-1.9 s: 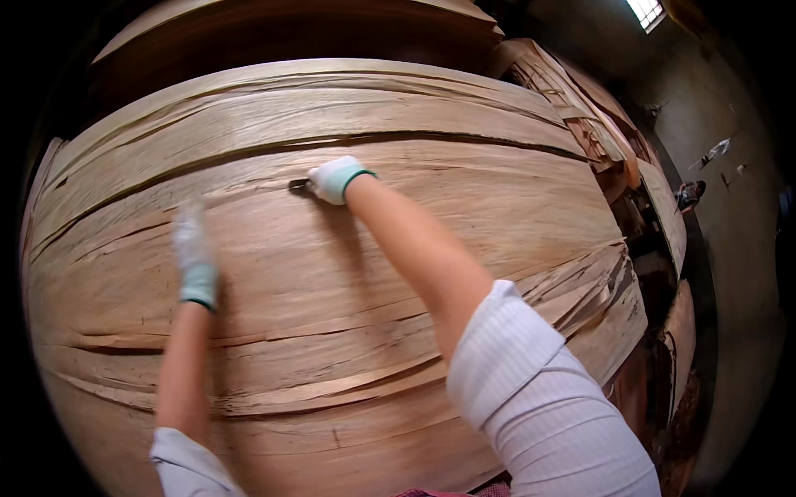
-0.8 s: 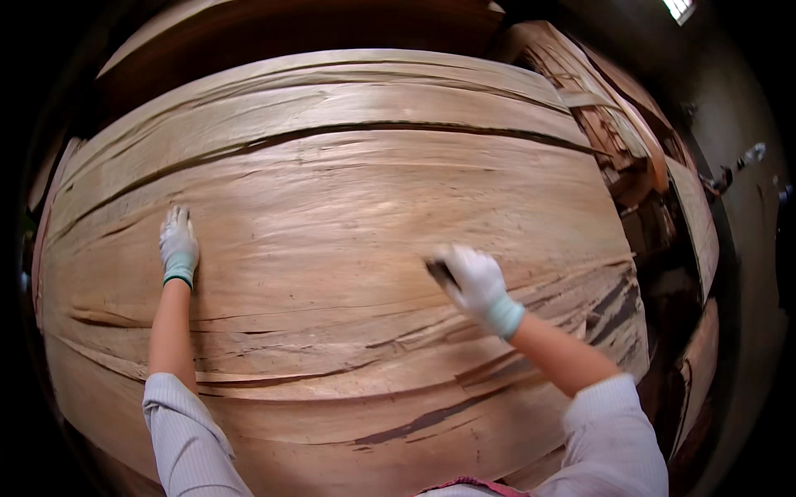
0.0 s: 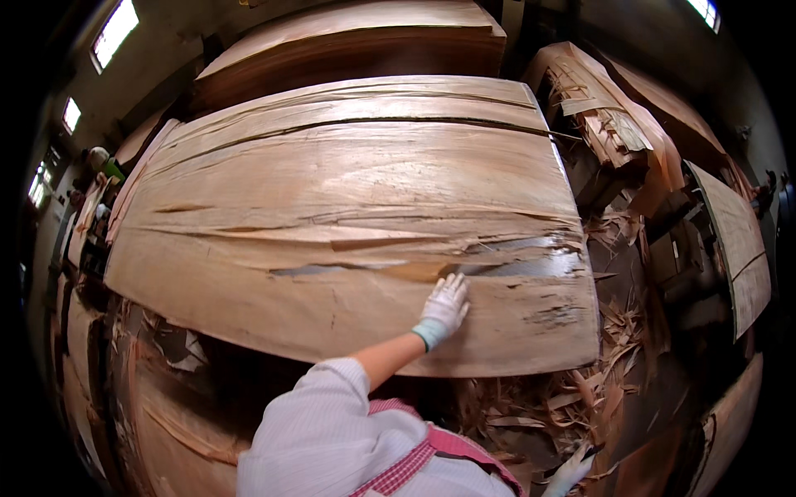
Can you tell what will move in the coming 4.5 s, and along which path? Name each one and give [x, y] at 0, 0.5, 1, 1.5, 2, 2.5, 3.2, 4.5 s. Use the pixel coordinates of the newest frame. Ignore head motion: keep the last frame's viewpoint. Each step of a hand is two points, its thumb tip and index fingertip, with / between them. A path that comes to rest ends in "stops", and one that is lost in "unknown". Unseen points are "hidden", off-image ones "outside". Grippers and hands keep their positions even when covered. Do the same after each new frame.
small dark-handled knife: [552, 333] [641, 407] [652, 288] [615, 165] [586, 158] [551, 151] [474, 130] [340, 127]
long thin bamboo stick: [336, 121] [336, 121] [336, 121] [336, 121] [463, 92] [329, 174] [306, 210] [306, 210]
left hand: [467, 304]/[465, 281] [462, 308]/[463, 288] [459, 309]/[455, 291] [598, 304]/[585, 300] [586, 205]/[574, 205] [496, 197]/[495, 200] [448, 148]/[432, 151] [347, 135]/[335, 137]
right hand: [586, 443]/[579, 444] [637, 398]/[630, 401] [646, 287]/[645, 290] [613, 167]/[612, 166] [577, 160]/[574, 153] [554, 149]/[550, 156] [482, 128]/[476, 130] [346, 124]/[348, 125]

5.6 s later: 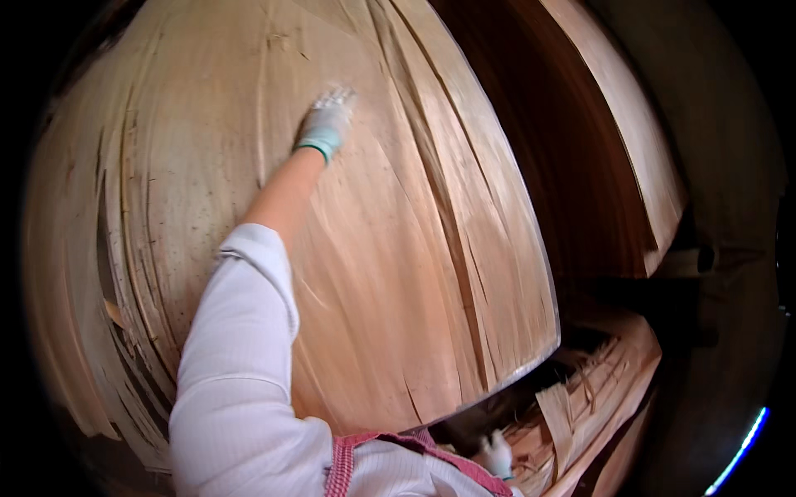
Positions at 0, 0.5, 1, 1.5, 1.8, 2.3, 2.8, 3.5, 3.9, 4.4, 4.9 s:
small dark-handled knife: hidden [423, 130] [439, 149] [468, 185] [382, 237] [328, 296] [337, 285] [341, 277] [336, 279] [339, 286] [340, 288]
long thin bamboo stick: [128, 124] [128, 124] [128, 124] [128, 124] [128, 124] [128, 124] [128, 124] [128, 124] [153, 221] [136, 255] [115, 239]
long tapered veneer offcut: [373, 211] [390, 92] outside [373, 48] outside hidden hidden hidden hidden hidden hidden
left hand: [344, 107]/[350, 91] [357, 108]/[346, 80] [357, 109]/[347, 87] [383, 68]/[420, 81] [139, 9]/[142, 0] unknown
right hand: [483, 439]/[491, 430] [419, 140]/[425, 145] unknown

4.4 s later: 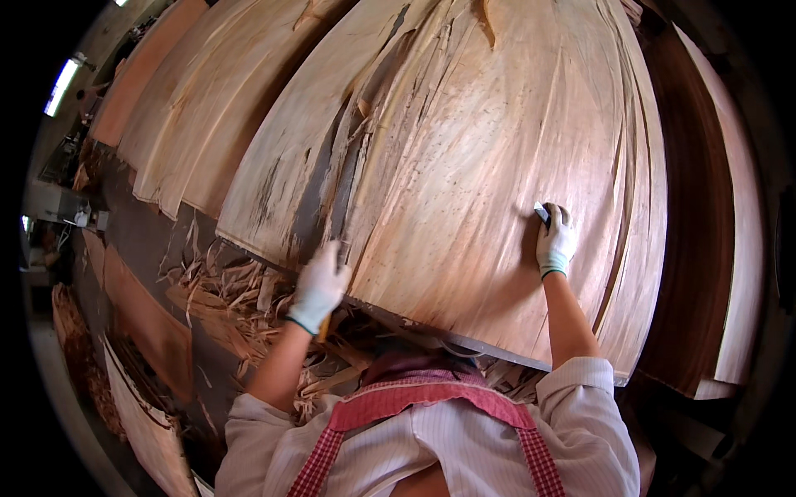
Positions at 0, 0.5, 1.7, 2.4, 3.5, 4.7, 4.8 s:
small dark-handled knife: [544, 215] [543, 217] [542, 218] [536, 211] [468, 376] hidden hidden
long thin bamboo stick: [393, 93] [381, 74] stops
white paper tape strip: hidden hidden hidden hidden [428, 336] [434, 377] [431, 377]
left hand: [344, 264]/[337, 247] [386, 233]/[373, 224] [63, 154]/[58, 142] [215, 324]/[216, 329] [438, 341]/[440, 339] [463, 425]/[461, 418] [460, 425]/[457, 418]
right hand: [547, 223]/[550, 205] [546, 226]/[550, 205] [545, 227]/[551, 210] [543, 222]/[547, 205] [467, 379]/[466, 372] [487, 429]/[491, 422] [486, 427]/[490, 421]

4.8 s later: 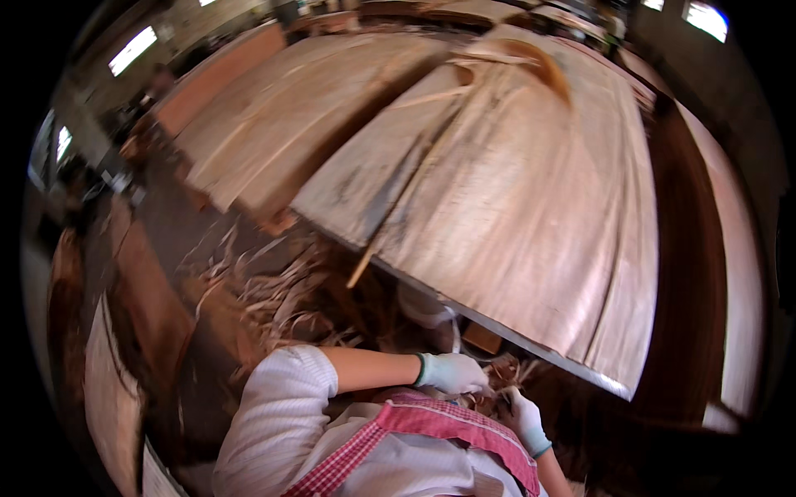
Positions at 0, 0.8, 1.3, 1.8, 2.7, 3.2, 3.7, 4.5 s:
small dark-handled knife: hidden hidden [508, 362] [493, 353] [558, 358] [630, 318] [604, 306] [433, 247]
white paper tape strip: [456, 338] [521, 391] [530, 405] [345, 331] [541, 344] [627, 371] [601, 364] [459, 307]
left hand: [477, 390]/[474, 387] [469, 349]/[469, 350] [486, 340]/[481, 338] [169, 301]/[166, 304] [538, 326]/[539, 316] [575, 301]/[581, 289] [588, 298]/[591, 289] [406, 268]/[400, 242]
right hand: [501, 400]/[505, 396] [584, 436]/[588, 432] [503, 355]/[501, 354] [489, 350]/[491, 341] [548, 364]/[549, 359] [625, 319]/[622, 323] [598, 309]/[596, 309] [420, 252]/[422, 254]

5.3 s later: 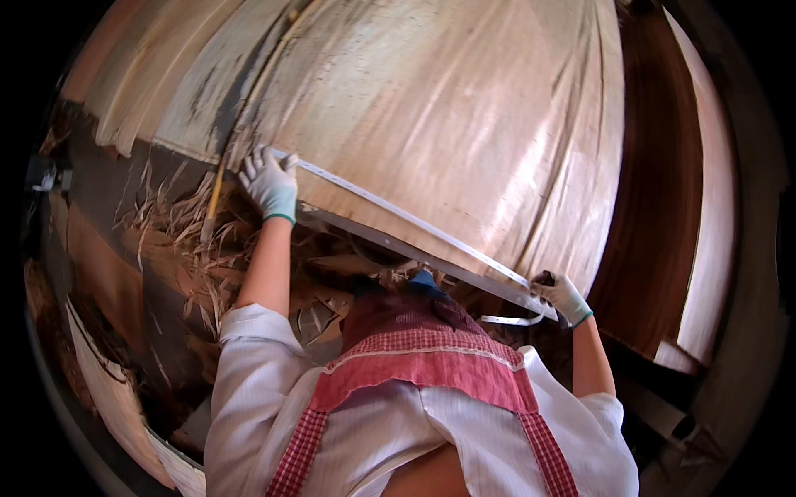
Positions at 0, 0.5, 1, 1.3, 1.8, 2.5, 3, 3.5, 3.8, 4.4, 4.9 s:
small dark-handled knife: [545, 280] [546, 276] [545, 273] [542, 278] [547, 276] [540, 310] [562, 282] [537, 223] [591, 215] [370, 254] [142, 262]
white paper tape strip: [410, 220] [431, 224] [442, 231] [449, 231] [440, 229] [517, 296] [549, 263] [508, 288] [553, 262] [337, 261] [136, 273]
left hand: [294, 156]/[267, 147] [487, 286]/[485, 252] [496, 276]/[500, 236] [490, 270]/[498, 231] [480, 270]/[483, 238] [495, 287]/[499, 256] [516, 191]/[518, 174] [512, 229]/[517, 202] [472, 188]/[475, 170] [248, 240]/[247, 222] [147, 320]/[148, 312]
right hand: [530, 287]/[531, 288] [532, 281]/[531, 285] [531, 277]/[530, 282] [524, 282]/[524, 286] [534, 280]/[535, 282] [529, 312]/[527, 313] [552, 276]/[549, 282] [526, 218]/[525, 222] [578, 211]/[574, 210] [348, 272]/[355, 271] [136, 273]/[141, 268]

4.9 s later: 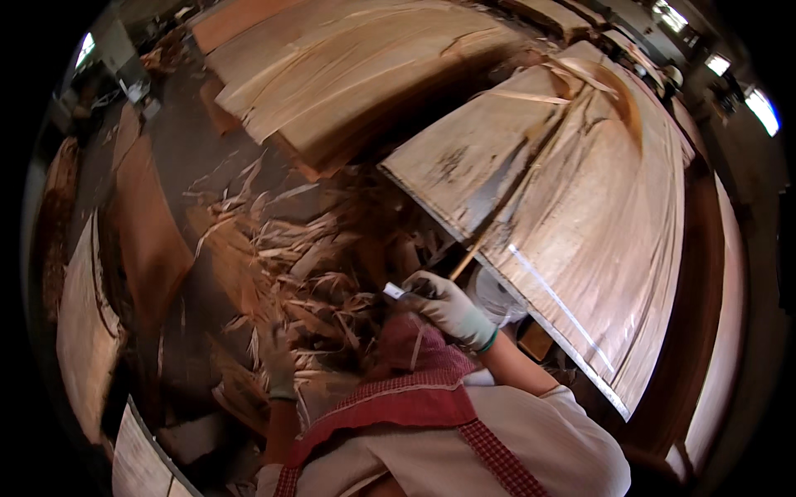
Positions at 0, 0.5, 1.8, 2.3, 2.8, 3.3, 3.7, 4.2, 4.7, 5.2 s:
small dark-handled knife: [420, 288] [403, 157] [489, 49] [526, 64] [538, 30] [559, 41] [577, 49] [582, 52] [615, 57] [614, 74]
long tapered veneer offcut: [562, 82] [562, 82] [562, 82] [562, 82] [555, 21] [504, 18] hidden hidden hidden hidden
wide wood veneer sheet: [603, 193] [603, 193] [603, 193] [603, 193] [603, 193] [603, 193] [625, 124] [631, 118] [617, 105] [617, 105]
white paper tape strip: [396, 293] [376, 193] [482, 47] [511, 60] [535, 29] [549, 36] [572, 46] [592, 51] [610, 55] [615, 73]
left hand: [282, 333]/[280, 324] [298, 195]/[299, 193] [442, 52]/[445, 53] [537, 59]/[545, 60] [540, 9]/[542, 8] [535, 12]/[536, 10] [572, 57]/[575, 59] [632, 81]/[636, 85] [611, 58]/[616, 67] [621, 76]/[621, 76]
right hand: [404, 295]/[402, 291] [392, 157]/[390, 158] [484, 45]/[483, 48] [525, 62]/[523, 64] [536, 28]/[534, 30] [555, 38]/[554, 40] [576, 48]/[575, 49] [585, 54]/[584, 55] [615, 58]/[615, 59] [613, 72]/[612, 73]

